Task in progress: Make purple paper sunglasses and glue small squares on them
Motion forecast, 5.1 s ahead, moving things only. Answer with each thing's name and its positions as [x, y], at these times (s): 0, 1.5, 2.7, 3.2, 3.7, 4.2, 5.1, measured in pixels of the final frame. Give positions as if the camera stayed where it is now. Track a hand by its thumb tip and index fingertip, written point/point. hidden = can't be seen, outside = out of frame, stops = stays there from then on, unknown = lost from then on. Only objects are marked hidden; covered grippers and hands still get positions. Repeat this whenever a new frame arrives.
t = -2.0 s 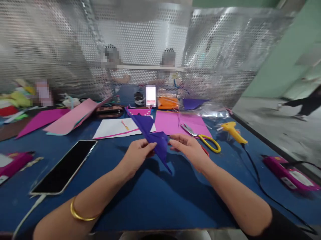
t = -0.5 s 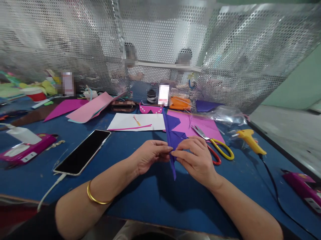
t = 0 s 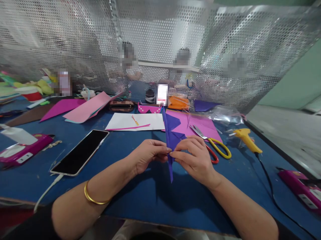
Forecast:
purple folded paper sunglasses: [171, 133] [170, 133] [170, 126] [172, 126] [174, 124] [170, 125] [171, 126]
left hand: [176, 151]/[170, 154] [176, 152]/[172, 152] [175, 152]/[174, 150] [177, 150]/[177, 148] [175, 152]/[177, 152] [178, 148]/[176, 152] [178, 147]/[175, 150]
right hand: [177, 152]/[171, 156] [178, 153]/[172, 157] [175, 150]/[173, 153] [175, 149]/[176, 151] [177, 147]/[178, 152] [178, 145]/[182, 145] [174, 148]/[179, 153]

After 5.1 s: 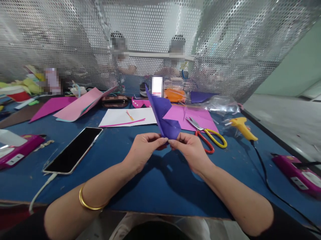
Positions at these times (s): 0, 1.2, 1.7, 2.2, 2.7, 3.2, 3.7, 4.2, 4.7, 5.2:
left hand: [171, 139]/[168, 142] [168, 139]/[167, 147] [167, 138]/[163, 147] [169, 140]/[168, 148] [168, 138]/[166, 149] [167, 136]/[164, 149] [170, 138]/[169, 149] [169, 137]/[170, 149] [166, 136]/[165, 146] [168, 135]/[166, 148]

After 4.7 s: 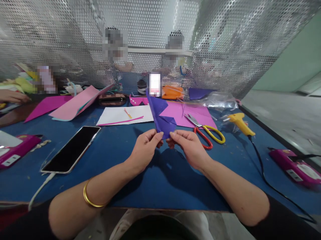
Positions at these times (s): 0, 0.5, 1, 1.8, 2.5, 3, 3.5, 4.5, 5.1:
purple folded paper sunglasses: [161, 117] [163, 117] [157, 117] [163, 119] [175, 134] [171, 123] [153, 129] [157, 129] [157, 127]
left hand: [165, 133]/[163, 143] [166, 132]/[165, 145] [162, 132]/[159, 144] [166, 133]/[163, 142] [162, 136]/[162, 140] [163, 130]/[164, 133] [146, 124]/[144, 127] [163, 136]/[158, 137] [161, 130]/[160, 136]
right hand: [169, 134]/[171, 143] [168, 138]/[172, 143] [168, 134]/[170, 139] [167, 141]/[163, 143] [189, 117]/[193, 119] [190, 117]/[191, 123] [175, 135]/[172, 124] [169, 149]/[160, 145] [171, 142]/[165, 144]

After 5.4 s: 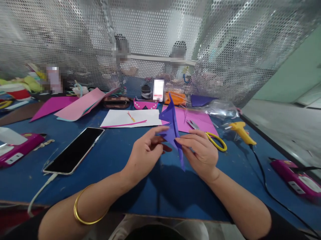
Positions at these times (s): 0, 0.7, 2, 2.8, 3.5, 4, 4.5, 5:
purple folded paper sunglasses: [171, 125] [168, 125] [166, 123] [164, 119] [164, 120] [167, 119] [168, 118] [165, 120]
left hand: [166, 146]/[168, 128] [174, 145]/[171, 139] [172, 145]/[170, 143] [167, 142]/[168, 144] [168, 140]/[167, 143] [169, 141]/[167, 144] [172, 136]/[165, 136] [172, 142]/[172, 146]
right hand: [181, 142]/[175, 143] [181, 144]/[177, 145] [181, 142]/[177, 143] [174, 140]/[176, 143] [174, 138]/[176, 141] [174, 139]/[180, 137] [176, 137]/[183, 134] [173, 140]/[179, 137]

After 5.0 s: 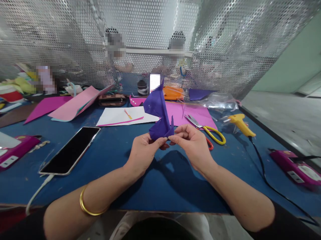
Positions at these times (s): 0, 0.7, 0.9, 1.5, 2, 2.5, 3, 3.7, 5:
purple folded paper sunglasses: [160, 116] [148, 123] [149, 123] [151, 126] [148, 127] [147, 128] [143, 129] [142, 131] [142, 132]
left hand: [168, 137]/[168, 142] [166, 133]/[165, 135] [166, 133]/[165, 134] [167, 136]/[166, 141] [170, 136]/[166, 138] [168, 137]/[165, 140] [167, 133]/[162, 136] [167, 132]/[161, 138] [162, 128]/[156, 131]
right hand: [169, 136]/[176, 132] [168, 141]/[171, 141] [168, 138]/[170, 137] [169, 141]/[170, 143] [168, 142]/[169, 143] [167, 143]/[171, 143] [165, 140]/[167, 144] [161, 145]/[166, 147] [159, 152]/[165, 154]

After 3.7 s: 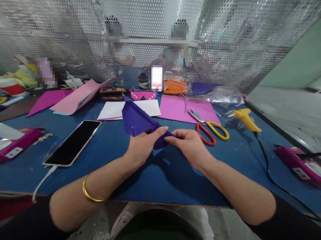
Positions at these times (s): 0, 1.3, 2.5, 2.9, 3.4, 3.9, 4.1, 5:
left hand: [168, 126]/[162, 131] [163, 122]/[157, 125] [166, 124]/[161, 129] [164, 123]/[157, 127] [165, 125]/[160, 128] [164, 124]/[160, 128] [164, 124]/[159, 127] [163, 124]/[162, 130]
right hand: [162, 139]/[167, 142] [160, 146]/[166, 148] [163, 138]/[167, 144] [161, 140]/[168, 147] [166, 133]/[169, 140] [164, 137]/[169, 142] [165, 135]/[167, 136] [168, 135]/[171, 138]

